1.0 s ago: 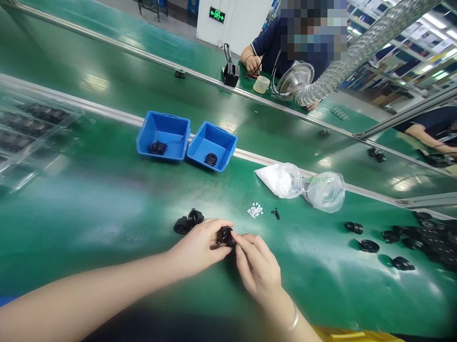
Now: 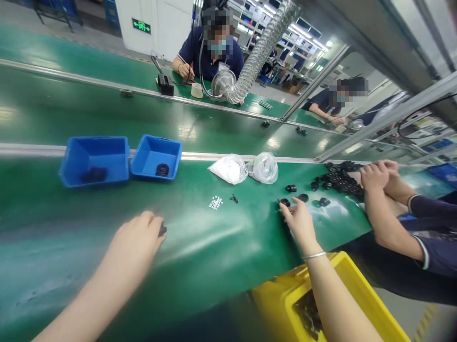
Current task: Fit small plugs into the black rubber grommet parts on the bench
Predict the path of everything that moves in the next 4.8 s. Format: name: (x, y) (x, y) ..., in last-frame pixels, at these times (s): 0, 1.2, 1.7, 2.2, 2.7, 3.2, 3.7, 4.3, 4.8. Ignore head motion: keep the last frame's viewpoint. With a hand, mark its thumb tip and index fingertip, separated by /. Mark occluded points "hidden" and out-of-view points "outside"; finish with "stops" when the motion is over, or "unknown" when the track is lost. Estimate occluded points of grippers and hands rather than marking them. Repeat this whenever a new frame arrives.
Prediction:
black rubber grommet: (284, 203) (299, 194) stops
black rubber grommet: (162, 229) (184, 234) (195, 252) (191, 237) (191, 234) (192, 239) (193, 240) (191, 238) (190, 236)
small white plug: hidden hidden (223, 206) (194, 237) (193, 237) (192, 237) (193, 239) (192, 237) hidden
small black plug: hidden hidden hidden hidden hidden hidden (231, 198) (206, 221) (190, 237)
left hand: (162, 232)/(161, 226) (180, 221)/(191, 223) (199, 231)/(203, 247) (195, 246)/(200, 228) (186, 247)/(198, 226) (198, 244)/(201, 228) (199, 244)/(203, 229) (198, 243)/(201, 228) (192, 247)/(199, 228)
right hand: (280, 203)/(290, 199) (224, 203)/(225, 209) (225, 204)/(224, 209) (202, 238)/(197, 238) (196, 247)/(190, 242) (232, 206)/(229, 208) (232, 199)/(230, 200) (212, 221)/(211, 223) (198, 240)/(190, 238)

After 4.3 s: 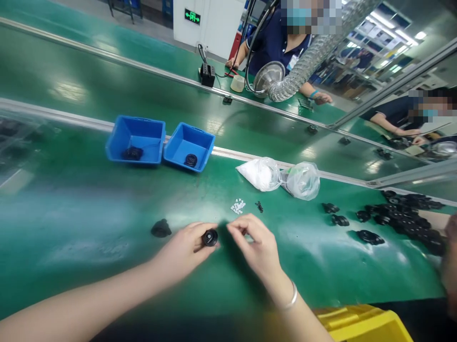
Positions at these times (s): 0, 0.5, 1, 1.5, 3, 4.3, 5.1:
black rubber grommet: (209, 237) (209, 236) (206, 234) (208, 235) (292, 215) hidden hidden
black rubber grommet: (161, 229) (161, 229) (161, 229) (161, 229) hidden (208, 235) (205, 225)
small black plug: (228, 224) (208, 236) hidden hidden hidden hidden hidden
left hand: (216, 246)/(220, 229) (208, 247)/(218, 229) (202, 243)/(215, 224) (207, 233)/(220, 225) (189, 237)/(193, 208) (210, 244)/(217, 226) (204, 219)/(213, 216)
right hand: (234, 226)/(232, 227) (216, 242)/(208, 237) (212, 250)/(202, 235) (225, 239)/(218, 222) (285, 220)/(289, 214) (246, 216)/(244, 218) (248, 217)/(246, 223)

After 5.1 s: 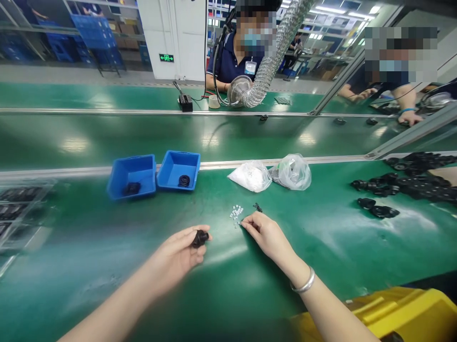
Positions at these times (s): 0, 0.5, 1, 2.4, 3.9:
black rubber grommet: (199, 238) (199, 247) (202, 251) (209, 253) (199, 247)
small white plug: (240, 223) (240, 221) (209, 250) (211, 253) hidden
left hand: (197, 233)/(207, 228) (208, 247)/(213, 236) (207, 262)/(215, 243) (217, 260)/(220, 247) (207, 261)/(215, 242)
right hand: (244, 222)/(244, 228) (243, 219)/(244, 226) (216, 255)/(210, 252) (256, 207)/(253, 203) (215, 261)/(203, 248)

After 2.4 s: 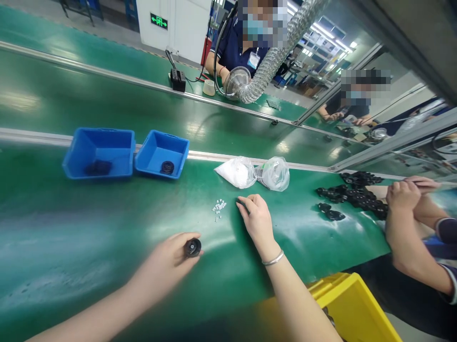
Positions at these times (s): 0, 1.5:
left hand: (198, 254)/(202, 240) (187, 254)/(197, 235)
right hand: (241, 203)/(238, 198) (196, 255)/(184, 242)

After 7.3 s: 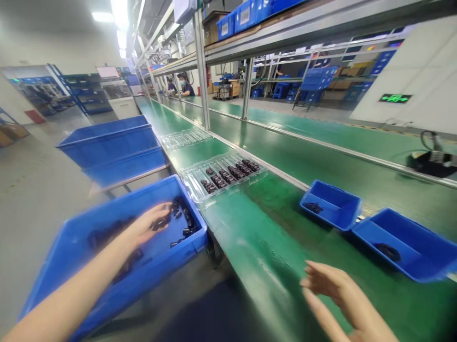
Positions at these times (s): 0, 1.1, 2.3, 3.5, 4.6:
black cylindrical part: hidden (322, 260) (321, 251) (321, 251) (310, 235)
black cylindrical part: hidden (358, 284) (349, 286) (315, 254) hidden
black cylindrical part: (161, 221) (314, 246) (317, 244) (305, 246) (314, 245)
black cylindrical part: hidden hidden hidden (273, 218) (284, 226)
left hand: (172, 212)/(174, 206) (326, 267)/(328, 252) (313, 241)/(310, 232) (282, 213)/(285, 221) (299, 240)/(308, 232)

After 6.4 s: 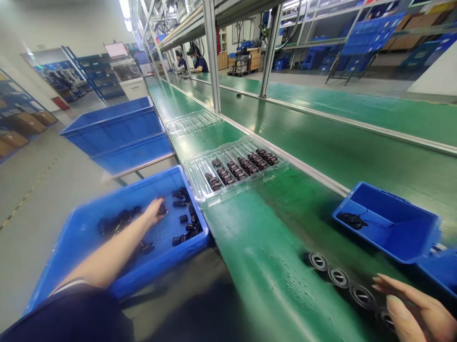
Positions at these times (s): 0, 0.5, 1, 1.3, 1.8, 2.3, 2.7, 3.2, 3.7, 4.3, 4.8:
black cylindrical part: hidden hidden (363, 340) outside outside hidden hidden hidden hidden hidden hidden
black cylindrical part: hidden hidden (319, 341) (324, 333) (333, 341) outside (371, 336) (349, 326) (373, 338) hidden hidden
black cylindrical part: hidden hidden hidden (308, 325) (319, 314) (313, 302) (309, 293) (310, 295) (344, 315) hidden hidden
black cylindrical part: (162, 209) (170, 228) outside (289, 341) outside (290, 335) (288, 327) (287, 309) (286, 292) (340, 295) (315, 289)
left hand: (169, 197)/(169, 197) (186, 201)/(193, 200) (344, 310)/outside (343, 325)/(341, 318) (332, 291)/(354, 337) (353, 319)/(340, 325) (332, 312)/(325, 288) (323, 316)/(326, 298) (300, 245)/(315, 266) (290, 242)/(316, 268) (285, 258)/(285, 252)

